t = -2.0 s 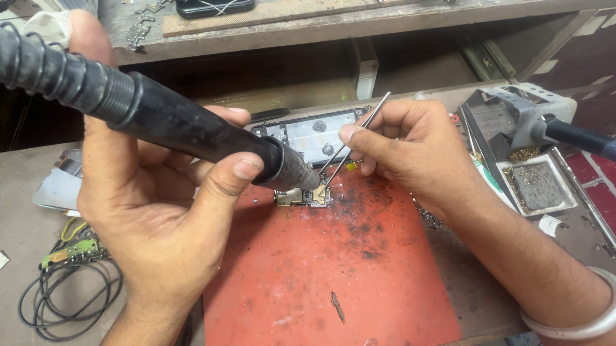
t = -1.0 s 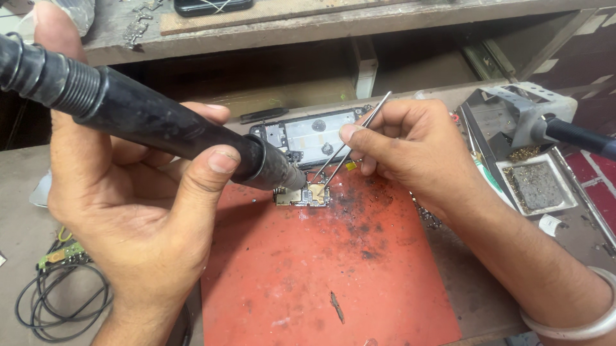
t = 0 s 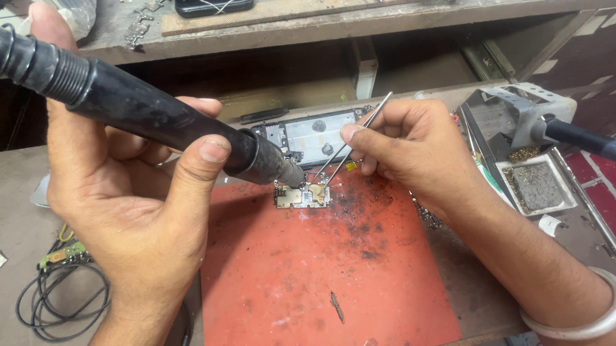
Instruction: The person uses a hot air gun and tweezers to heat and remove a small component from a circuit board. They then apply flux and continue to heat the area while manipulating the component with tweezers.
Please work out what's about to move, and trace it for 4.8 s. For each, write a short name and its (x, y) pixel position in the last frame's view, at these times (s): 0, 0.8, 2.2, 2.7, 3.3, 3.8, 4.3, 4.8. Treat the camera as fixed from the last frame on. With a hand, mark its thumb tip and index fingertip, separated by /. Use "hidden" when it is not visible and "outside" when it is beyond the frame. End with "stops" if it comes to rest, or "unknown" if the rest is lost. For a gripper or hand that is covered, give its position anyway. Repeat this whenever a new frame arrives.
black hot air gun: (149, 111) (147, 110) (138, 111) (138, 110) (139, 107) (134, 103) stops
metal tweezers: (354, 137) (358, 134) (427, 107) (413, 120) (416, 123) (416, 104) (420, 104) (421, 125)
small gold metal shield: (318, 193) (320, 191) (392, 170) (380, 167) (380, 169) (384, 164) (382, 159) (366, 160)
left hand: (225, 132)/(64, 38) (221, 132)/(74, 43) (213, 132)/(79, 60) (215, 129)/(66, 38) (218, 127)/(65, 39) (211, 136)/(68, 46) (213, 128)/(59, 42) (214, 128)/(64, 41)
right hand: (349, 134)/(354, 145) (354, 126)/(361, 142) (415, 108)/(419, 112) (399, 130)/(408, 125) (391, 146)/(389, 140) (394, 122)/(392, 132) (395, 121)/(392, 130) (399, 146)/(389, 136)

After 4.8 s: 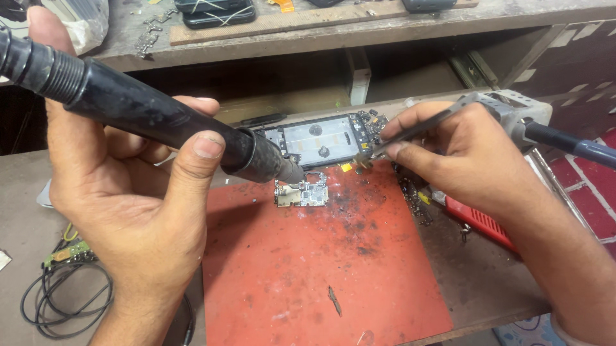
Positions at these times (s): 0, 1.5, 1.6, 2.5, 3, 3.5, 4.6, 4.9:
black hot air gun: (142, 108) (142, 109) (142, 110) (102, 108) (108, 106) (120, 101) (152, 118) (134, 111)
metal tweezers: (416, 129) (455, 94) (456, 96) (383, 126) (403, 131) (426, 116) (388, 181) (388, 181)
small gold metal shield: (363, 161) (372, 174) stops
left hand: (218, 130)/(81, 50) (216, 127)/(60, 41) (219, 125)/(59, 36) (177, 115)/(2, 54) (189, 117)/(9, 40) (190, 125)/(89, 64) (174, 131)/(166, 118) (175, 136)/(148, 139)
right hand: (395, 149)/(386, 139) (412, 145)/(410, 131) (412, 139)/(414, 116) (366, 140)/(369, 126) (389, 141)/(399, 120) (406, 125)/(408, 112) (433, 132)/(442, 109) (437, 141)/(437, 102)

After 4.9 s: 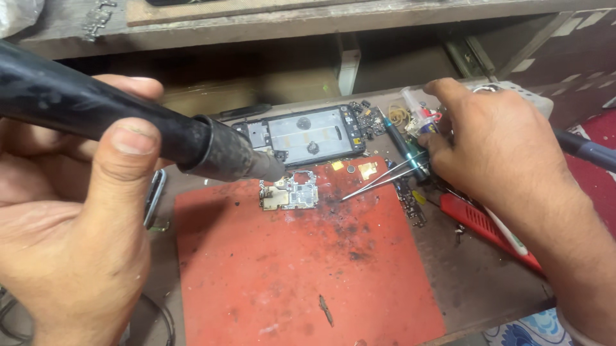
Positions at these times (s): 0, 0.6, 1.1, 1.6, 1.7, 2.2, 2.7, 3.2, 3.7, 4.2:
black hot air gun: (87, 106) (83, 106) (81, 110) (72, 103) (73, 103) (72, 105) (72, 101) (99, 108) (99, 108) (84, 107)
flux paste syringe: (420, 113) (443, 86) (382, 119) (356, 130) (357, 131) (355, 135) (368, 146) (379, 122) (369, 130) (368, 134)
small phone circuit board: (289, 192) (289, 192) (289, 192) (289, 192) (289, 192) (299, 212) (298, 203) stops
left hand: (139, 135)/(107, 139) (137, 133)/(83, 106) (148, 134)/(52, 78) (131, 129)/(36, 78) (131, 131)/(36, 80) (134, 133)/(46, 87) (134, 130)/(44, 84) (170, 138)/(39, 63) (167, 135)/(39, 67) (149, 138)/(59, 80)
right hand: (435, 137)/(435, 95) (437, 96)/(437, 66) (384, 132)/(445, 33) (354, 148)/(405, 55) (357, 150)/(404, 59) (354, 154)/(398, 51) (374, 168)/(405, 67) (382, 140)/(438, 54) (371, 145)/(435, 65) (370, 148)/(436, 55)

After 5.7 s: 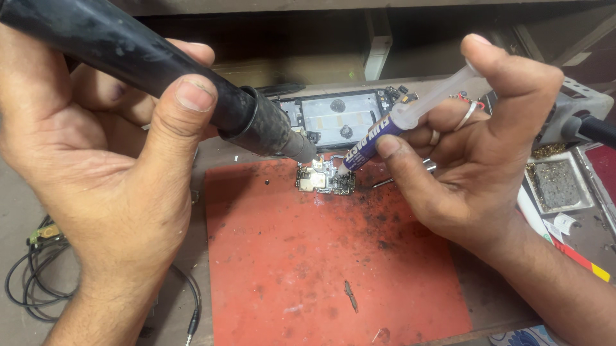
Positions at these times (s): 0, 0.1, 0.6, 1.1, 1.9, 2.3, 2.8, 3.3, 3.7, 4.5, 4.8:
black hot air gun: (133, 56) (133, 56) (132, 56) (134, 56) (167, 63) (171, 67) (169, 65) (167, 63) (166, 63) (164, 63) (159, 55)
flux paste syringe: (400, 119) (403, 116) (401, 115) (404, 120) (418, 121) (416, 120) (420, 120) (421, 118) (421, 117) (484, 67) (459, 80)
left hand: (196, 90)/(89, 15) (197, 91)/(90, 12) (197, 87)/(94, 11) (197, 90)/(95, 15) (238, 104)/outside (242, 102)/outside (240, 100)/outside (241, 98)/outside (238, 98)/outside (240, 98)/(115, 10) (228, 94)/(99, 6)
right hand: (399, 138)/(478, 49) (401, 139)/(480, 51) (398, 136)/(475, 49) (404, 138)/(481, 51) (417, 140)/(494, 50) (413, 139)/(490, 46) (417, 142)/(494, 46) (415, 138)/(498, 44) (415, 137)/(495, 41) (466, 83)/outside (447, 99)/outside

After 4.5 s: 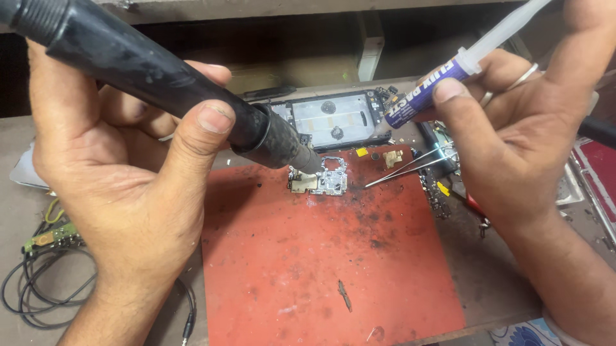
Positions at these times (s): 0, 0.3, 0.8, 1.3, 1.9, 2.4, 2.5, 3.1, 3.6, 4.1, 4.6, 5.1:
black hot air gun: (146, 70) (141, 63) (140, 77) (144, 80) (134, 71) (148, 70) (149, 70) (144, 65) (146, 73) (137, 69) stops
metal tweezers: (409, 167) (409, 167) (409, 167) (409, 167) (401, 160) (422, 126) (422, 129) (428, 157) (412, 160) stops
flux paste syringe: (460, 67) (434, 81) (491, 68) (449, 107) (459, 109) stops
left hand: (223, 103)/(96, 19) (211, 99)/(80, 15) (189, 105)/(129, 68) (193, 107)/(173, 101) (193, 106)/(122, 59) (210, 95)/(70, 4) (212, 93)/(73, 1) (214, 91)/(70, 0) (220, 102)/outside (214, 102)/(67, 7) (214, 108)/(79, 16) (217, 104)/(64, 2)
right hand: (448, 83)/outside (431, 98)/outside (493, 97)/(500, 55) (473, 123)/(469, 99) (434, 158)/(420, 142) (402, 142)/(409, 120) (403, 144)/(408, 122) (408, 164)/(417, 144) (397, 173)/(402, 150) stops

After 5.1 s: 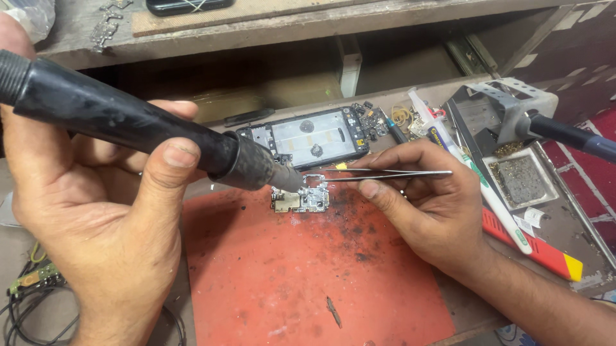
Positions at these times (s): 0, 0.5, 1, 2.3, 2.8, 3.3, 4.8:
black hot air gun: (116, 115) (108, 113) (108, 114) (134, 118) (151, 127) (139, 122) (149, 123)
left hand: (192, 140)/(44, 60) (182, 139)/(73, 76) (180, 135)/(36, 53) (204, 142)/(41, 52) (218, 150)/(57, 53) (213, 147)/(50, 54) (215, 147)/(59, 56)

